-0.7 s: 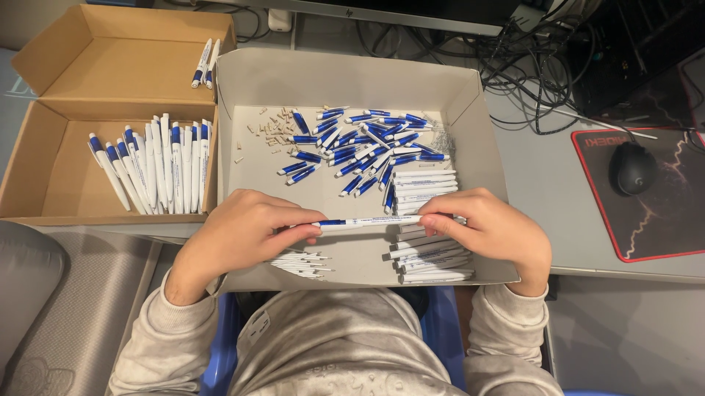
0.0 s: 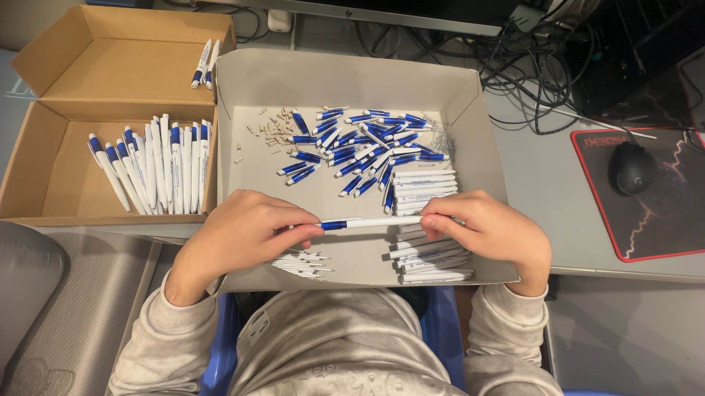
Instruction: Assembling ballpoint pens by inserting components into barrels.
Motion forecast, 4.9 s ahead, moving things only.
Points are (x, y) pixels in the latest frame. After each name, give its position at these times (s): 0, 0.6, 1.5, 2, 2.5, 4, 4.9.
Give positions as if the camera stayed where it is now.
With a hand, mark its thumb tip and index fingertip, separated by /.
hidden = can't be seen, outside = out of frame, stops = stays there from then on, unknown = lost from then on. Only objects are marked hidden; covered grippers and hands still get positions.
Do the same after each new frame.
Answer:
right hand: (426, 218)/(422, 232) (423, 233)/(421, 229) (426, 224)/(419, 230) stops

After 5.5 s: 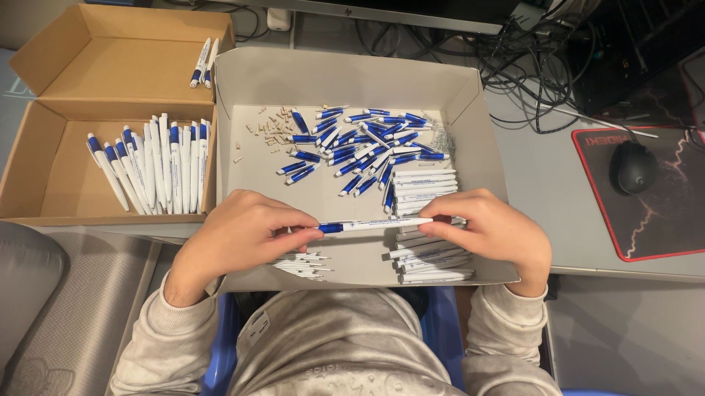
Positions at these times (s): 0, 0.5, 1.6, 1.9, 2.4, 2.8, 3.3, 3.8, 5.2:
right hand: (426, 224)/(419, 230) (423, 228)/(419, 227) (424, 227)/(416, 239) (423, 233)/(420, 232) (425, 231)/(414, 243) (423, 235)/(417, 236) (425, 231)/(416, 247) (424, 229)/(420, 234) (426, 230)/(414, 246)

